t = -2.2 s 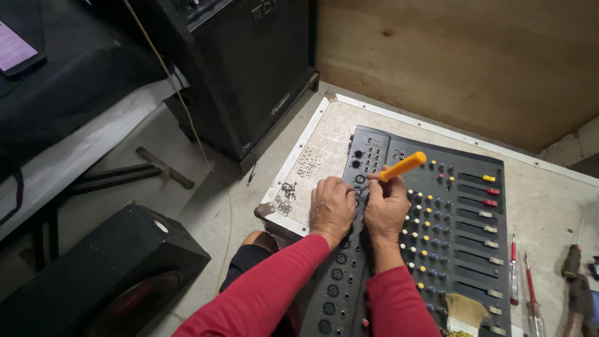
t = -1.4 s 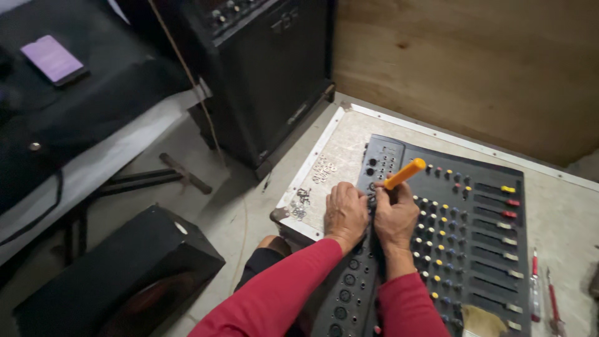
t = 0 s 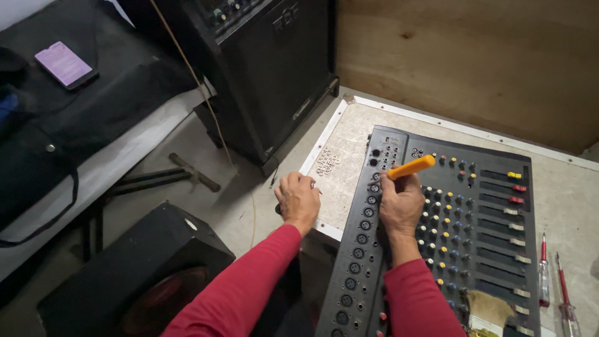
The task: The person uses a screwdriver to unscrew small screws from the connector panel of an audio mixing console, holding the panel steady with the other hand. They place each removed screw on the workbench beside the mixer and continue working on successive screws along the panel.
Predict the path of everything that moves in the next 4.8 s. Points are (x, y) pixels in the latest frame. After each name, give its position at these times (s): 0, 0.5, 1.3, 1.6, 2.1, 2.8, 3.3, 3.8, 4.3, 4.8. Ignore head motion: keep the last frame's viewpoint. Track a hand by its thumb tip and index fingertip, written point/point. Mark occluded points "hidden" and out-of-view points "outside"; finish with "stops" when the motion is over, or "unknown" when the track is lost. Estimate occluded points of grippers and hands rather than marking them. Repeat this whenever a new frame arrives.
orange-handled screwdriver: (402, 171) (428, 172) (415, 171) (410, 170) (405, 172) (403, 166) (393, 160) (393, 161) (397, 167) (396, 167)
left hand: (317, 189)/(314, 182) (393, 205)/(369, 174) (387, 202)/(364, 172) (385, 202)/(361, 172) (385, 199)/(366, 171) (385, 186)/(386, 183) (388, 186)/(387, 186) (374, 193)/(371, 174) (377, 194)/(373, 177) (381, 196)/(370, 178)
right hand: (384, 174)/(394, 169) (411, 171)/(421, 169) (397, 174)/(408, 173) (393, 175)/(405, 175) (388, 176)/(402, 170) (387, 174)/(398, 170) (392, 138)/(413, 144) (392, 141)/(414, 141) (406, 155)/(413, 148) (399, 161)/(402, 157)

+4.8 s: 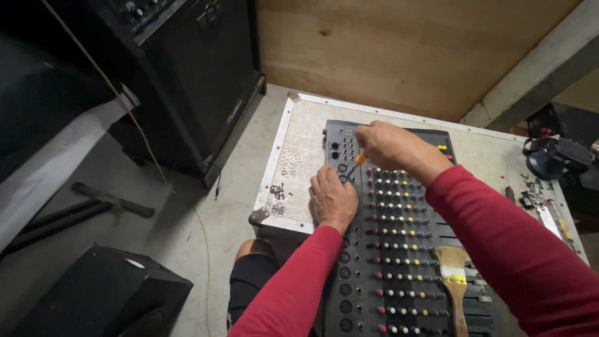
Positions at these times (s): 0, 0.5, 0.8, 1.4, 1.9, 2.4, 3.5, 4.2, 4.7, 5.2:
left hand: (349, 185)/(336, 170) (338, 183)/(333, 170) (339, 182)/(336, 173) (352, 189)/(359, 168) (354, 191)/(355, 176) (354, 190)/(351, 189) (354, 192)/(334, 177) stops
right hand: (363, 151)/(364, 147) (346, 147)/(365, 143) (351, 152)/(368, 153) (358, 156)/(356, 148) (356, 144)/(368, 143) (351, 152)/(364, 136) (359, 148)/(351, 150) (362, 148)/(356, 146) (355, 141)/(376, 146) (357, 146)/(363, 139)

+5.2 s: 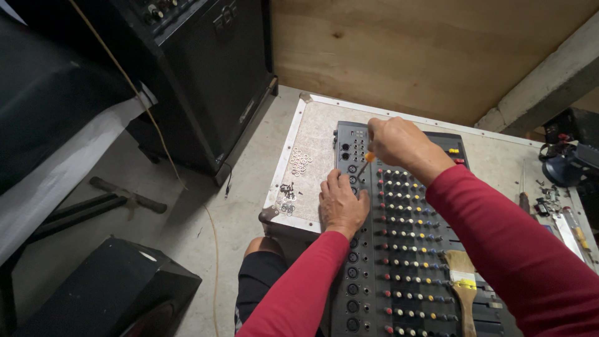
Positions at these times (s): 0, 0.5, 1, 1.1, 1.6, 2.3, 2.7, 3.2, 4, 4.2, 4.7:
right hand: (370, 147)/(376, 140) (365, 142)/(384, 139) (374, 150)/(376, 149) (375, 148)/(375, 147) (366, 143)/(383, 133) (373, 153)/(379, 146) (371, 162)/(374, 152) (370, 151)/(387, 152) (363, 151)/(380, 140) (361, 149)/(384, 145) (372, 156)/(381, 149)

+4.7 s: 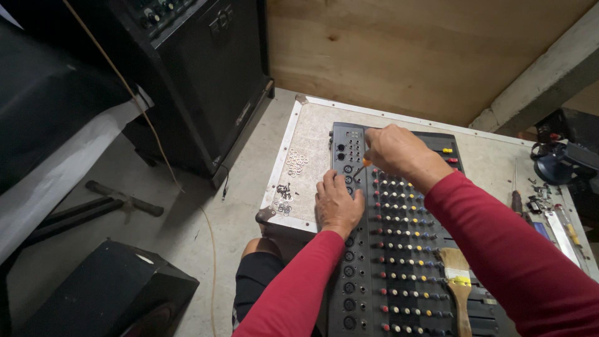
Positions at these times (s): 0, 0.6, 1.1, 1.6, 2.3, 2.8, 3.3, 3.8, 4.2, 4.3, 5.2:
orange-handled screwdriver: (368, 161) (370, 163) (370, 160) (380, 175) (384, 191) (383, 196) stops
left hand: (359, 192)/(342, 177) (358, 192)/(342, 178) (358, 192)/(342, 178) (355, 187)/(342, 176) (352, 189)/(345, 177) stops
right hand: (367, 157)/(376, 149) (366, 151)/(381, 160) (378, 154)/(371, 153) (388, 181)/(391, 171) (389, 198)/(393, 192) (390, 202)/(394, 199) stops

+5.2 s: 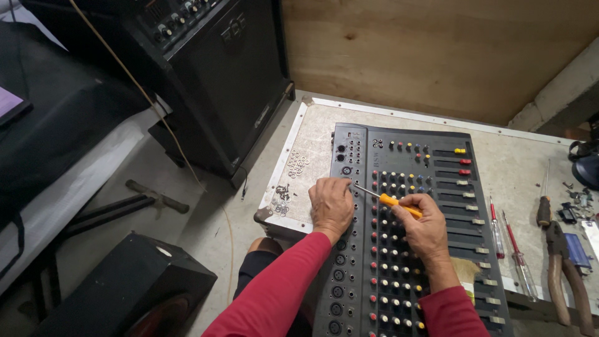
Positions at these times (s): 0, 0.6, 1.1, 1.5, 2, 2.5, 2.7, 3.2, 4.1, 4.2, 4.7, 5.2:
orange-handled screwdriver: (389, 200) (390, 201) (390, 200) (392, 197) (360, 195) (360, 195) (361, 193) (376, 194) (387, 163) (385, 157) (378, 165) (358, 137)
left hand: (348, 190)/(350, 183) (353, 190)/(349, 189) (351, 187)/(347, 185) (317, 187)/(314, 189) (290, 185)/(290, 184) (294, 184)/(293, 183) (326, 188)/(325, 184) (350, 198)/(346, 180) (353, 196)/(349, 172) (353, 195)/(349, 169) (354, 189)/(350, 168) (354, 190)/(351, 164)
right hand: (396, 206)/(402, 204) (396, 207)/(402, 204) (398, 209)/(404, 203) (401, 204)/(406, 199) (367, 200)/(373, 196) (366, 201)/(373, 198) (368, 199)/(375, 196) (383, 194)/(394, 191) (391, 162)/(414, 150) (391, 157)/(412, 143) (383, 163)/(404, 150) (353, 134)/(366, 121)

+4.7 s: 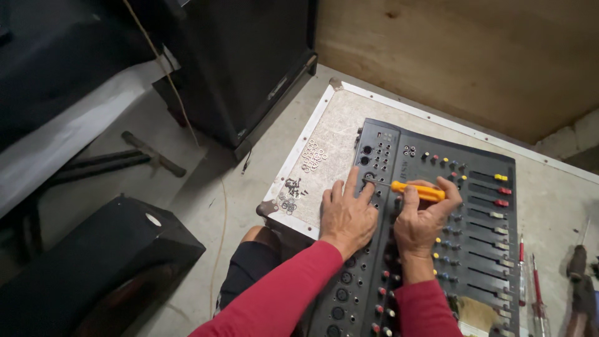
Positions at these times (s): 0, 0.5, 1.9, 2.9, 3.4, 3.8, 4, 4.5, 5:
orange-handled screwdriver: (404, 188) (391, 156) (379, 158) (379, 162) (381, 161) (375, 163) (382, 162) stops
right hand: (410, 187)/(438, 179) (385, 151)/(404, 139) (373, 142)/(396, 139) (368, 141)/(391, 139) (376, 143)/(398, 140) (379, 160)/(378, 157) (377, 142)/(402, 140) (386, 158)/(384, 150) (372, 139)/(398, 134)

